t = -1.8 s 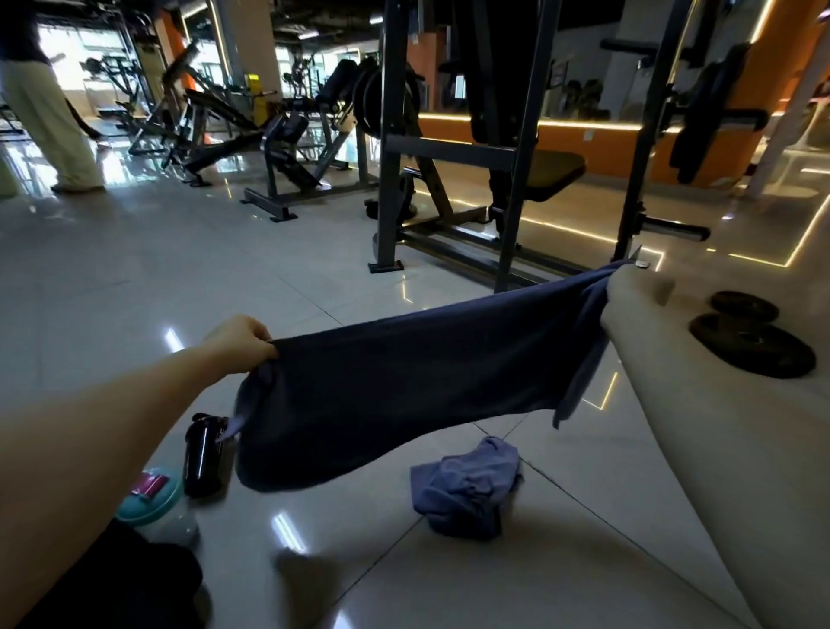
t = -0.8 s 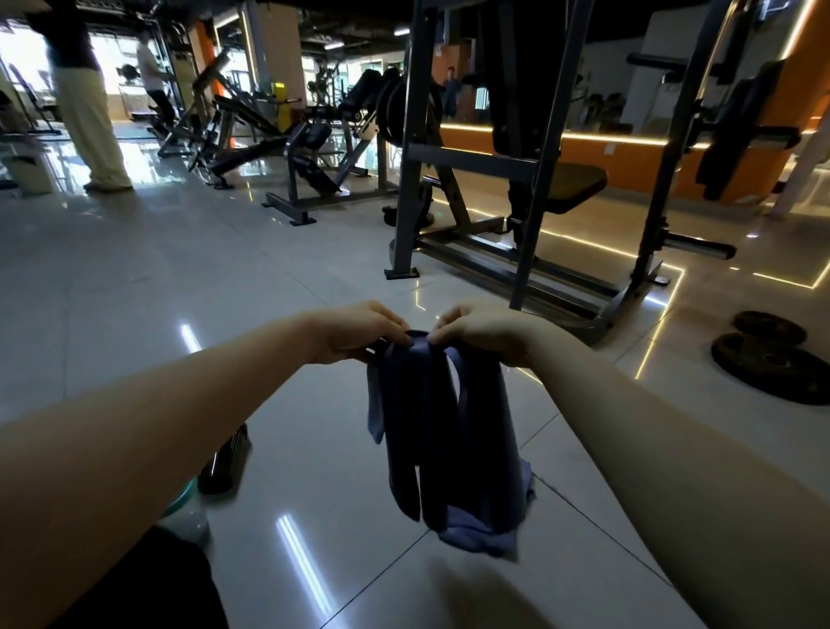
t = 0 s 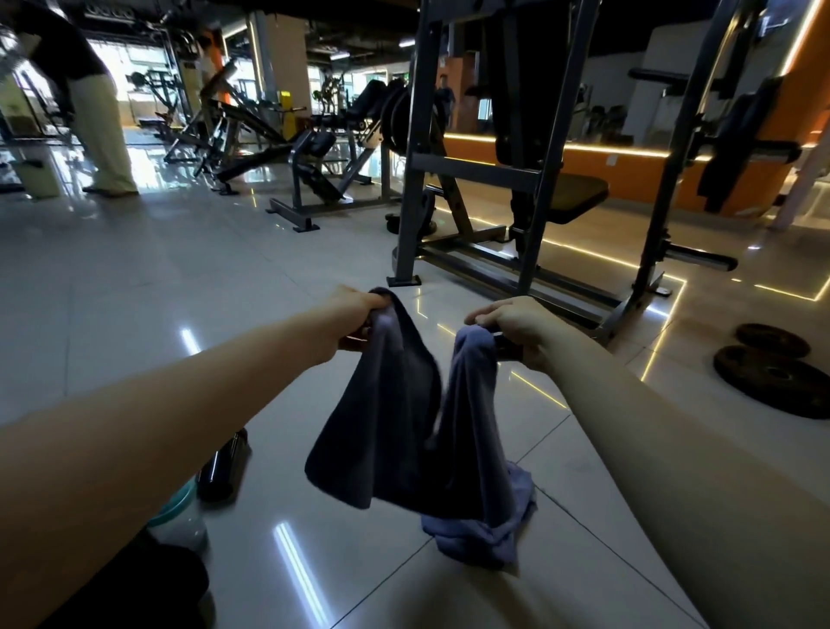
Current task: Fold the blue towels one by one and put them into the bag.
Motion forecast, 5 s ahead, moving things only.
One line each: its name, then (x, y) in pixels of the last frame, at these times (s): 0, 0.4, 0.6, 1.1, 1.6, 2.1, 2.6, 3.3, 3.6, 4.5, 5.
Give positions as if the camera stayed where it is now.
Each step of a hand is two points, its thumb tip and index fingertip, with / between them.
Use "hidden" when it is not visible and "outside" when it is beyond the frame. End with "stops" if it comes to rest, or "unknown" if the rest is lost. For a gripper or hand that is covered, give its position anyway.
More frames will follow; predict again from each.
blue towel: (418, 434) (377, 426) (416, 419) (421, 446) (419, 435) (418, 451) (402, 427) (404, 394) (410, 416) (420, 380) (432, 382)
left hand: (388, 300)/(386, 315) (413, 314)/(405, 325) (415, 310)/(410, 322) (417, 325)/(424, 335) (416, 323)/(430, 327) (421, 313)/(426, 329) (363, 288)/(371, 300) (397, 274)/(404, 284) (344, 294)/(352, 307) (309, 293)/(314, 304) (364, 283)/(351, 290)
right hand: (484, 324)/(468, 325) (429, 327)/(431, 332) (424, 326)/(434, 332) (443, 331)/(428, 332) (433, 331)/(435, 315) (424, 334)/(426, 310) (462, 404)/(465, 428) (460, 379)/(458, 383) (494, 390)/(494, 391) (542, 344)/(532, 348) (568, 330)/(574, 327)

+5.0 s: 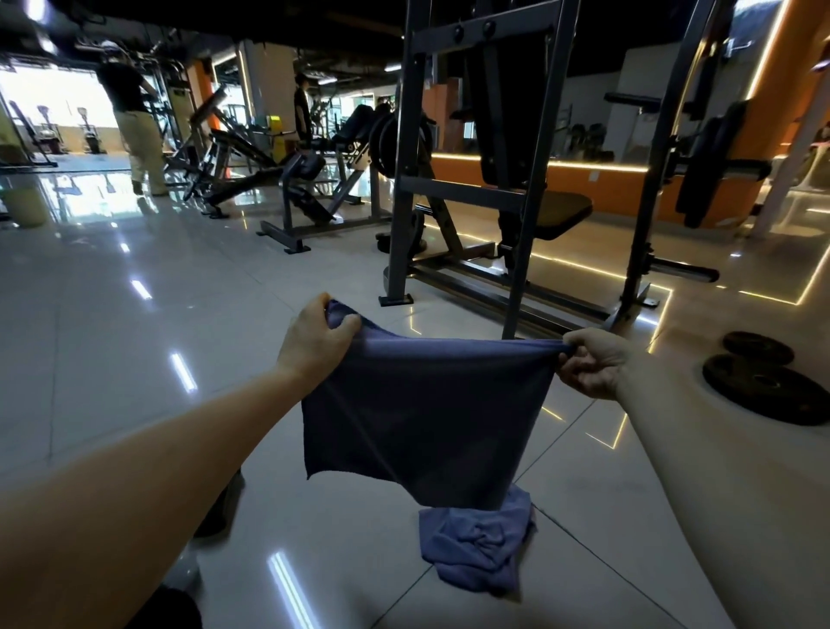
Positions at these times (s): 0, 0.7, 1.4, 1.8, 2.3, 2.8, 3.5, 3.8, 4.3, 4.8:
blue towel: (425, 409) (454, 378) (446, 394) (464, 413) (436, 392) (417, 404) (420, 429) (428, 472) (407, 479) (416, 466)
left hand: (355, 312)/(342, 320) (342, 300)/(336, 292) (351, 350)/(361, 348) (356, 327)/(356, 328) (312, 321)/(315, 313) (285, 329)/(286, 327) (317, 368)/(314, 358) (388, 383)/(392, 388) (400, 372)/(398, 380) (386, 344)/(387, 361)
right hand: (556, 352)/(562, 348) (575, 326)/(576, 324) (542, 385)/(541, 378) (588, 345)/(592, 343) (573, 331)/(561, 331) (538, 333)/(529, 332) (493, 339)/(497, 348) (431, 357)/(440, 367) (415, 367)/(416, 380) (420, 376)/(425, 376)

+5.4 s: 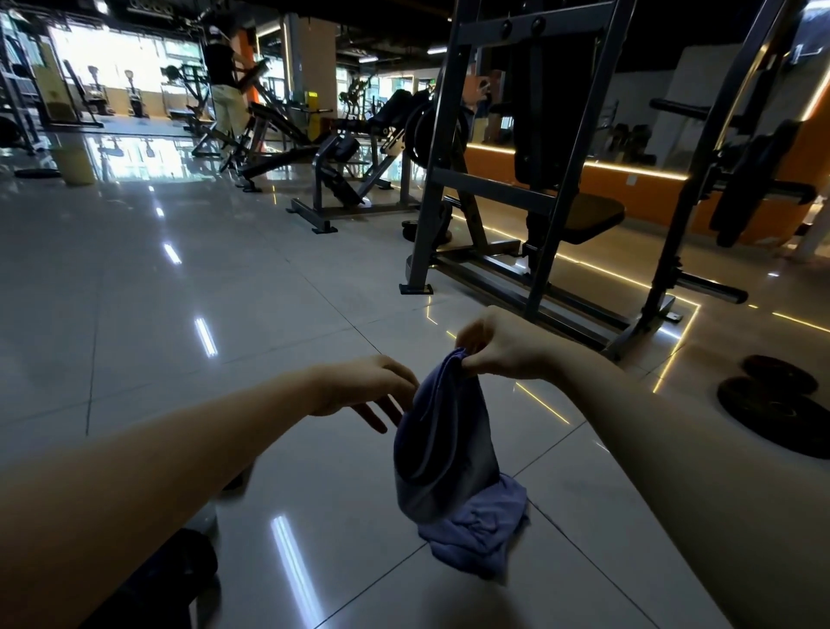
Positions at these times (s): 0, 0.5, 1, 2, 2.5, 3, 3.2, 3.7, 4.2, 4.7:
blue towel: (444, 441) (459, 431) (434, 434) (434, 443) (429, 412) (410, 445) (389, 464) (330, 487) outside outside
left hand: (414, 398)/(421, 405) (427, 396)/(412, 369) (388, 357)/(382, 367) (367, 369)/(389, 382) (387, 344)/(381, 346) (356, 384)/(363, 379) (324, 410)/(315, 409) (286, 449)/(277, 451) outside outside
right hand: (456, 362)/(455, 363) (472, 346)/(472, 350) (490, 374)/(489, 368) (490, 369)/(476, 366) (490, 357)/(482, 354) (469, 375)/(463, 367) (440, 394)/(435, 389) (387, 446)/(385, 448) outside outside

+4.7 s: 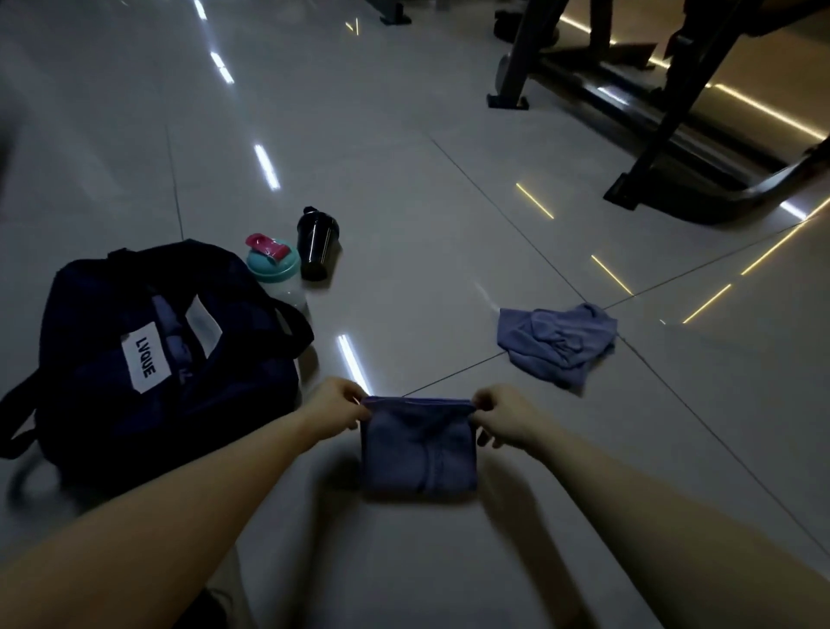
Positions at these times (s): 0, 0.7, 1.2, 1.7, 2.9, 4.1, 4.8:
blue towel: (419, 447) (420, 445) (418, 448) (417, 459) (427, 458) (416, 431) (410, 413)
left hand: (364, 418)/(366, 413) (374, 404)/(371, 408) (382, 423)/(387, 396) (383, 431)/(385, 417) (385, 480)/(387, 471) (400, 441)/(396, 434) (397, 336)/(372, 360)
right hand: (478, 419)/(476, 420) (468, 418)/(468, 417) (446, 426)/(442, 402) (450, 441)/(453, 424) (492, 493)/(479, 475) (424, 462)/(432, 408) (391, 394)/(401, 406)

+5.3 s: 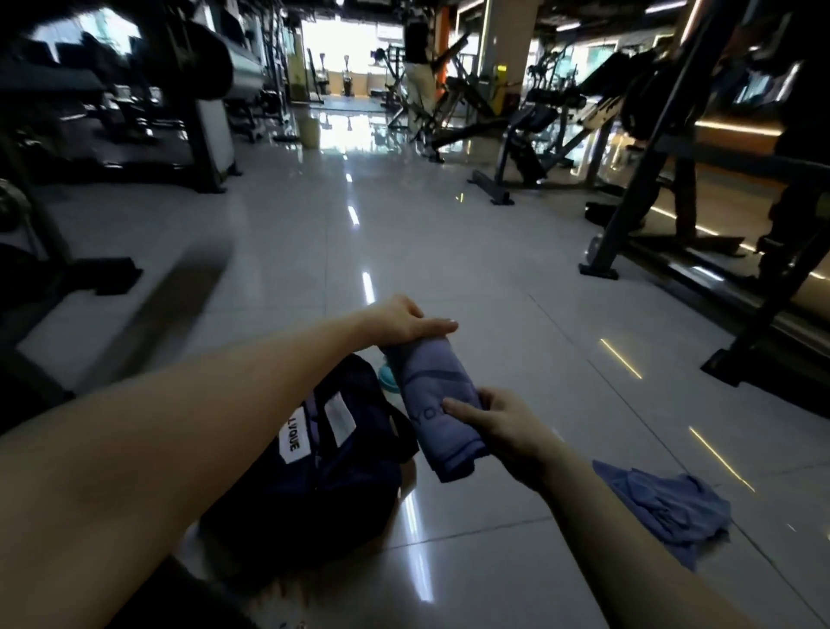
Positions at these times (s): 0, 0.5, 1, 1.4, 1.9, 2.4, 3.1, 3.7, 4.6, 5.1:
blue towel: (436, 402) (358, 393) (331, 442) (334, 448) (342, 455) (337, 459) (347, 457) (350, 460) (347, 468) (349, 469)
navy duffel bag: (318, 467) (318, 467) (318, 467) (318, 467) (313, 449) (312, 453) (311, 455) (318, 450) (322, 454) (325, 456)
left hand: (459, 326)/(424, 346) (358, 357)/(350, 356) (324, 426)/(328, 416) (330, 429)/(331, 417) (339, 461)/(339, 437) (335, 474)/(343, 440) (342, 461)/(332, 454) (356, 482)/(344, 460) (358, 487)/(348, 444) (358, 490)/(346, 453)
right hand: (444, 404)/(442, 409) (357, 399)/(366, 412) (332, 445)/(348, 442) (336, 456)/(352, 451) (368, 448)/(380, 450) (358, 441)/(365, 442) (384, 446)/(396, 448) (394, 451)/(419, 427) (396, 522)/(416, 526) (382, 471)/(392, 470)

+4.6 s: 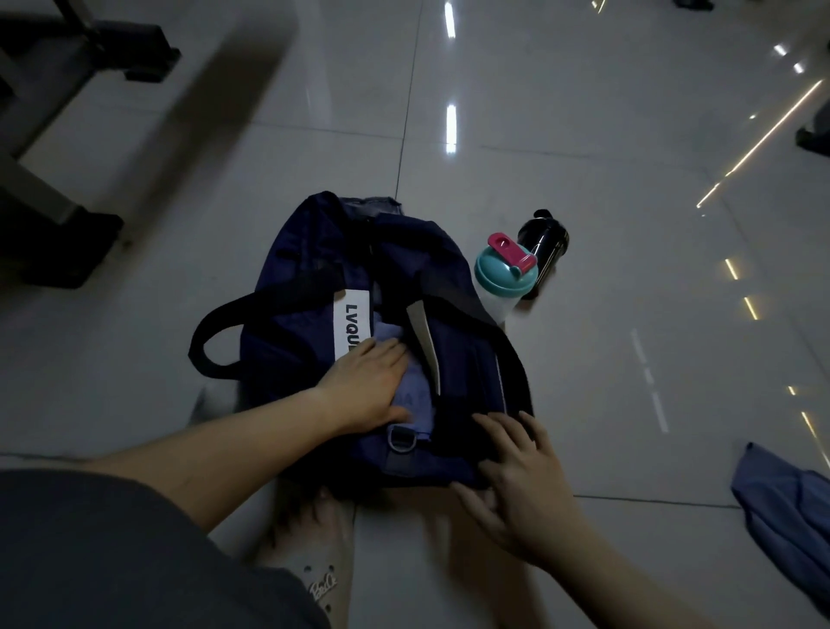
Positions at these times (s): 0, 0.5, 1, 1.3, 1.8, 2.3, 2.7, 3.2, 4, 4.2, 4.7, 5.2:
blue towel: (405, 383) (407, 384) (398, 373) (400, 376) (403, 360) stops
blue towel: (786, 515) (786, 515) (786, 515) (786, 515) (786, 515) (786, 515) (786, 515) (786, 515) (807, 551) outside hidden hidden
left hand: (416, 411)/(409, 348) (415, 416)/(404, 358) (404, 416)/(388, 346) (387, 414)/(398, 354) (345, 385)/(355, 373) (369, 408)/(383, 374) (415, 312)/(425, 298) (787, 297)/(792, 283) (739, 514)/(740, 510) outside outside unknown
right hand: (461, 478)/(487, 485) (450, 398)/(463, 398) (460, 366)/(469, 391) (457, 369)/(473, 393) (444, 363)/(464, 368) (457, 389)/(455, 387) (506, 400)/(504, 398) outside (804, 581)/(815, 578) outside outside unknown

